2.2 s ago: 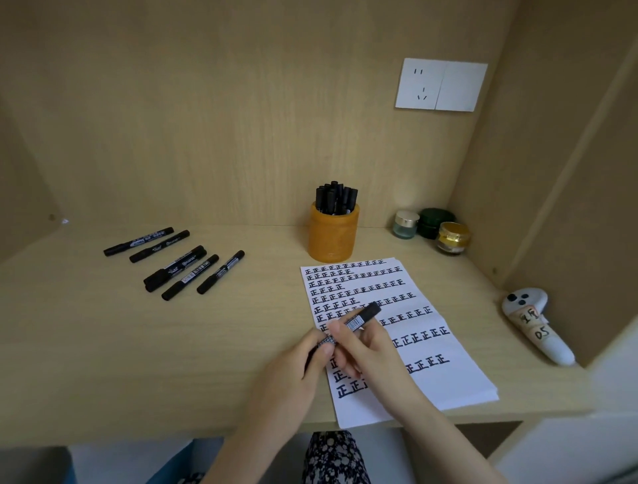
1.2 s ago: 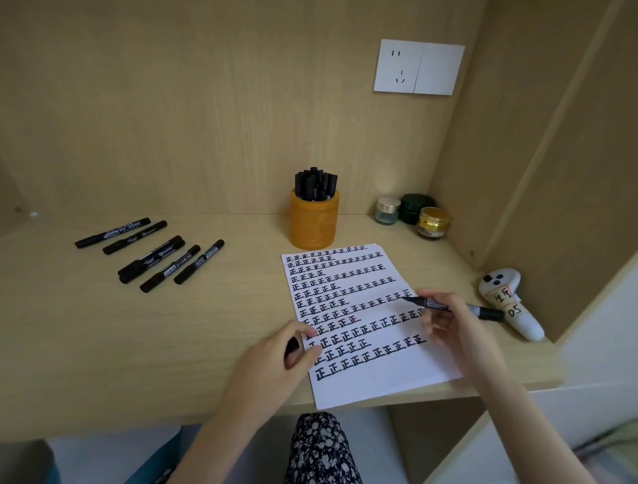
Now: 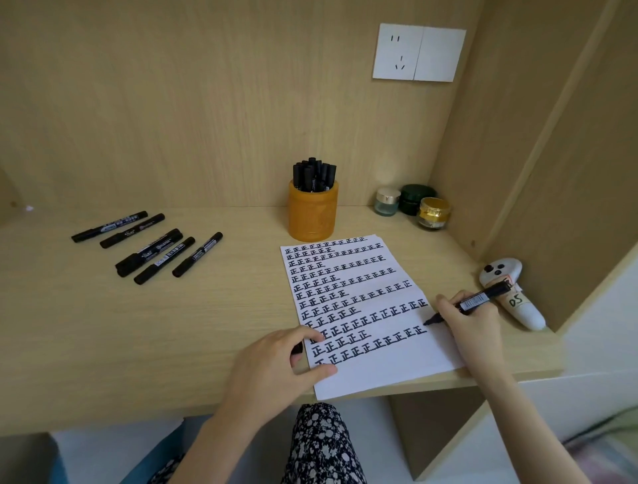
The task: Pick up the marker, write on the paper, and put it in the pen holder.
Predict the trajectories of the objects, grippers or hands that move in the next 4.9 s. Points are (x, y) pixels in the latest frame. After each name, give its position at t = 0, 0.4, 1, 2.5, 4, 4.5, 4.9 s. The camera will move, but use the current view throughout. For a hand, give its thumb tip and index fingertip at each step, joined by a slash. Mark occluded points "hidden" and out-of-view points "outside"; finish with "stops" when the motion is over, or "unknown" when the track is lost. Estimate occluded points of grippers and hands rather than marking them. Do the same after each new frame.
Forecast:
black marker with white label: (470, 302) (474, 303) (477, 304) (478, 304) (338, 303) (333, 302) (309, 288)
left hand: (343, 368)/(331, 335) (342, 364)/(331, 334) (344, 365)/(331, 333) (342, 363)/(331, 333) (318, 334)/(313, 318) (313, 329)/(310, 315) (295, 303)/(294, 292)
right hand: (439, 297)/(447, 317) (446, 298)/(458, 315) (449, 302)/(460, 315) (451, 304)/(461, 316) (320, 286)/(339, 308) (313, 291)/(329, 313) (348, 264)/(353, 273)

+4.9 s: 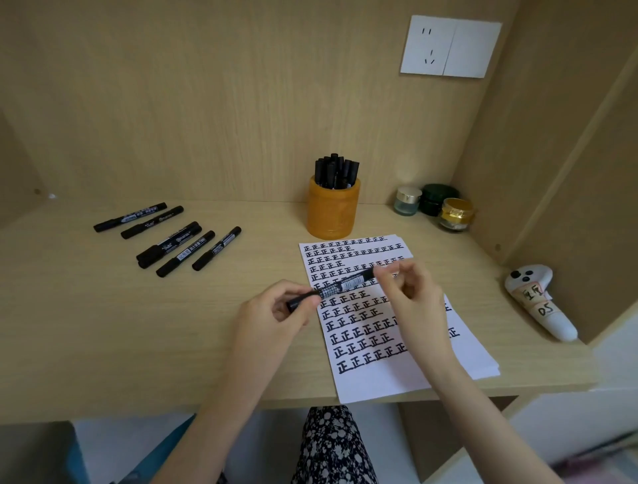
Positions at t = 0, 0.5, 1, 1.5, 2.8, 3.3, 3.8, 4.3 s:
black marker with white label: (334, 288) (349, 217) (348, 155) (344, 169) hidden hidden hidden hidden
black marker with white label: (217, 248) (217, 248) (217, 248) (217, 248) (332, 270) (361, 294) (378, 312) (493, 303)
left hand: (319, 303)/(318, 292) (321, 259)/(320, 258) (303, 254)/(310, 254) (292, 257)/(299, 254) (308, 294)/(313, 273) (350, 310)/(357, 331) (372, 325)/(378, 344) (348, 333)/(349, 331)
right hand: (375, 265)/(379, 275) (341, 217)/(347, 210) (349, 155)/(362, 118) (342, 168)/(337, 153) (311, 262)/(311, 276) (339, 289)/(346, 317) (364, 303)/(369, 341) (478, 285)/(464, 298)

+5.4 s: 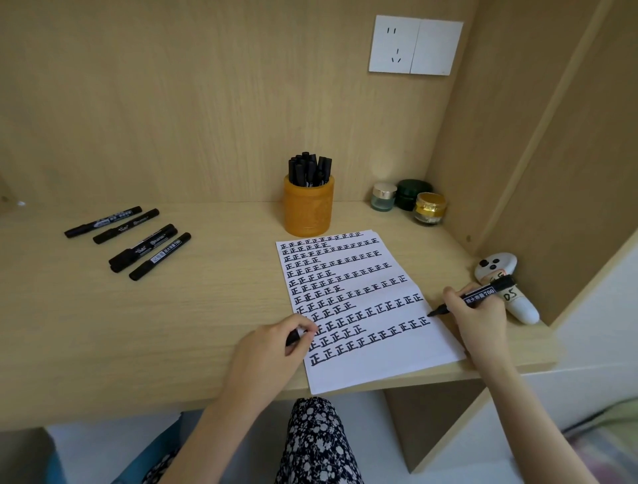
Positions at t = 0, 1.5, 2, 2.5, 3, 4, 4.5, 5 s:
black marker with white label: (473, 296) (475, 298) (478, 299) (482, 298) (487, 294) (354, 292) (343, 293) (310, 283)
left hand: (316, 330)/(323, 328) (314, 330)/(320, 327) (314, 330)/(320, 327) (314, 330)/(321, 328) (303, 322)/(319, 319) (327, 328)/(315, 315) (327, 322)/(317, 318) (300, 288)/(296, 286)
right hand: (447, 289)/(455, 307) (452, 293)/(459, 306) (454, 296)/(463, 308) (458, 296)/(462, 305) (459, 273)/(470, 298) (331, 281)/(350, 299) (321, 284)/(336, 301) (337, 256)/(345, 247)

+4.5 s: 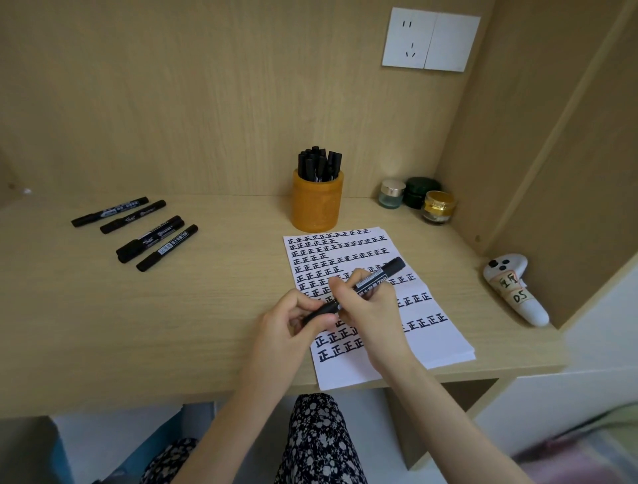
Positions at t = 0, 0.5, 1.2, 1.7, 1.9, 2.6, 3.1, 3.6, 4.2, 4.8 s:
black marker with white label: (356, 289) (323, 279) (335, 169) (331, 142) (327, 161) (322, 165) hidden hidden hidden hidden
black marker with barcode label: (167, 247) (167, 247) (167, 247) (167, 247) (167, 247) (167, 247) (172, 243) (196, 253) (319, 289) (336, 312)
left hand: (338, 319)/(327, 315) (311, 284)/(307, 282) (289, 261)/(296, 263) (289, 268)/(297, 269) (290, 266)/(298, 267) (285, 267)/(293, 266) (186, 261)/(188, 244) (182, 264)/(181, 248) (306, 307)/(314, 312) (322, 329)/(328, 350)
right hand: (331, 280)/(347, 298) (349, 253)/(357, 244) (333, 159)/(348, 131) (333, 138)/(341, 106) (324, 152)/(322, 138) (326, 172)/(330, 146) (298, 237)/(289, 236) (302, 258)/(293, 258) (306, 281)/(307, 291) (321, 302)/(328, 325)

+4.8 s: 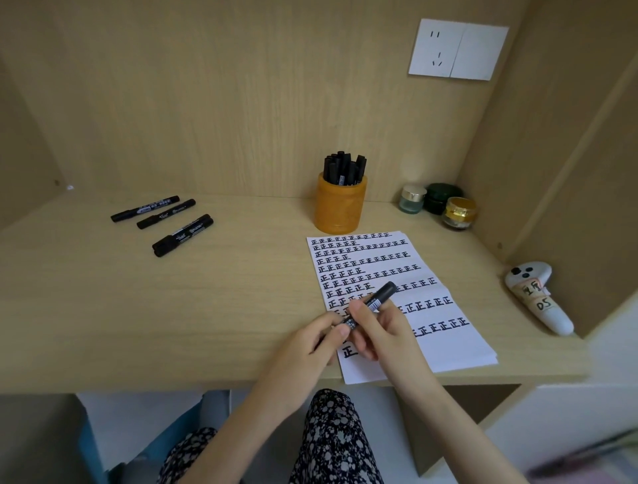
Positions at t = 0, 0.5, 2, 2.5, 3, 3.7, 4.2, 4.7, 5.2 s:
black marker with barcode label: (363, 310) (402, 312) (402, 341) (404, 342) (400, 342) (402, 343) (411, 339) (400, 312) (387, 296)
left hand: (350, 325)/(356, 345) (346, 323)/(352, 325) (341, 348)/(344, 344) (342, 348)/(346, 345) (342, 349)/(345, 346) (342, 350)/(345, 346) (342, 350)/(347, 347) (333, 332)/(331, 306) (340, 333)/(334, 312)
right hand: (349, 300)/(354, 322) (392, 292)/(403, 330) (371, 326)/(380, 351) (373, 331)/(383, 354) (369, 328)/(377, 354) (370, 334)/(383, 358) (379, 329)/(391, 352) (375, 292)/(388, 314) (369, 276)/(393, 305)

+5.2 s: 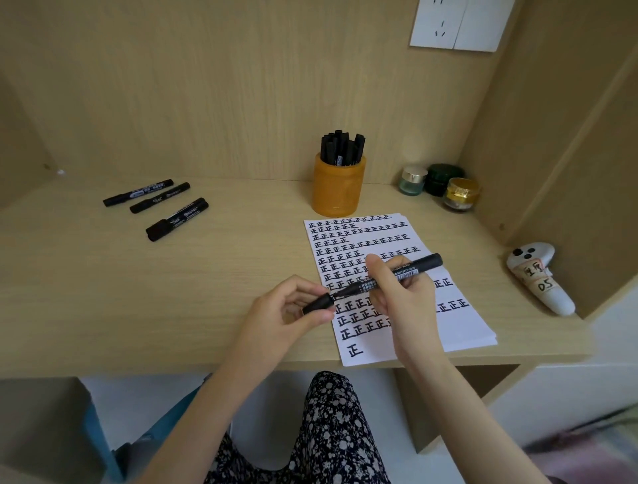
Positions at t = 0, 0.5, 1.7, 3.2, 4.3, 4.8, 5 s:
black marker with barcode label: (385, 276) (360, 279) (330, 215) hidden hidden hidden hidden
black marker with white lettering: (178, 222) (178, 222) (178, 222) (178, 222) (260, 256) (288, 265) (295, 253)
black marker with white lettering: (175, 216) (175, 216) (175, 216) (175, 216) (249, 251) (268, 257) (268, 254)
left hand: (337, 315)/(331, 294) (341, 309)/(328, 300) (320, 200)/(314, 201) (213, 233)/(217, 220) (253, 265)/(248, 257) (280, 280)/(272, 274) (285, 270)/(279, 261)
right hand: (367, 257)/(391, 286) (341, 264)/(361, 285) (320, 204)/(315, 173) (308, 218)/(294, 215) (287, 255)/(279, 259) (276, 252)/(282, 272) (282, 241)/(288, 261)

